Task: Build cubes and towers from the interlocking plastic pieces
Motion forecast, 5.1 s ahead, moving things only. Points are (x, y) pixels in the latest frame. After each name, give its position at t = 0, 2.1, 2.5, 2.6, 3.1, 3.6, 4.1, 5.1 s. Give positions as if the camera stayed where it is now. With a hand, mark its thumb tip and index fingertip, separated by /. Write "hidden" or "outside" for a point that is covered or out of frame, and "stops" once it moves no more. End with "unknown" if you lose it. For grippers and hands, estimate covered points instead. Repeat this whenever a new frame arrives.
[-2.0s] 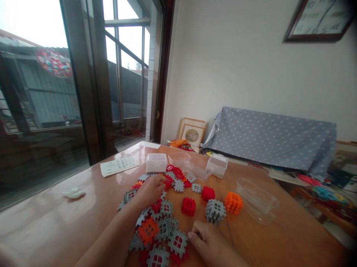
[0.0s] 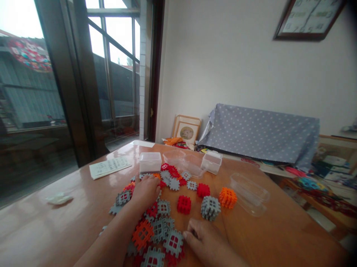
right hand: (187, 234)/(191, 241) (187, 216)/(187, 223) (188, 217)/(188, 223) (190, 217)/(190, 222) (190, 223)/(189, 222) (189, 224)/(188, 223) (185, 224)/(186, 224) (182, 227)/(184, 229)

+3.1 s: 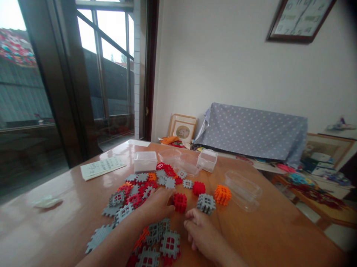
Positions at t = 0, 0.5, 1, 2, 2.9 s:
left hand: (172, 208)/(176, 200) (160, 192)/(166, 183) (144, 199)/(145, 196) (144, 191)/(146, 187) (182, 213)/(187, 195)
right hand: (185, 221)/(184, 220) (184, 223)/(184, 221) (180, 222)/(181, 223) (177, 226)/(179, 228) (192, 203)/(191, 215)

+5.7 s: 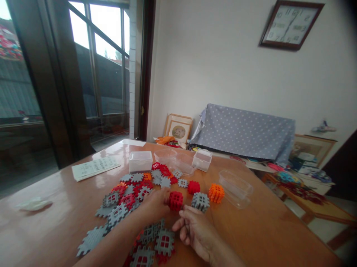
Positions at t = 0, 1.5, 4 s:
left hand: (166, 209)/(172, 195) (173, 194)/(175, 192) unknown

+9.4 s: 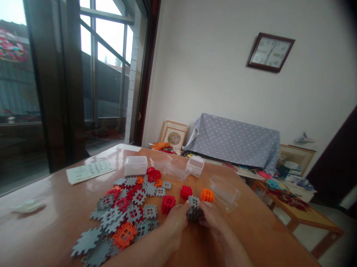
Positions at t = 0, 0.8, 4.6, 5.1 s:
stack of grey pieces: (194, 208) (193, 202) (179, 185) (179, 185)
right hand: (198, 200)/(196, 208) (197, 197)/(194, 203) (191, 195)/(191, 189) (187, 179)/(190, 178)

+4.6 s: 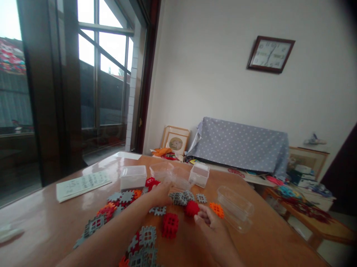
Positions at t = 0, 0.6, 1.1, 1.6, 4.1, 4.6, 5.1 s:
stack of grey pieces: (183, 198) (183, 198) (183, 198) (183, 198) (183, 210) (182, 209) (180, 221)
right hand: (197, 216)/(196, 206) (192, 191)/(194, 190) unknown

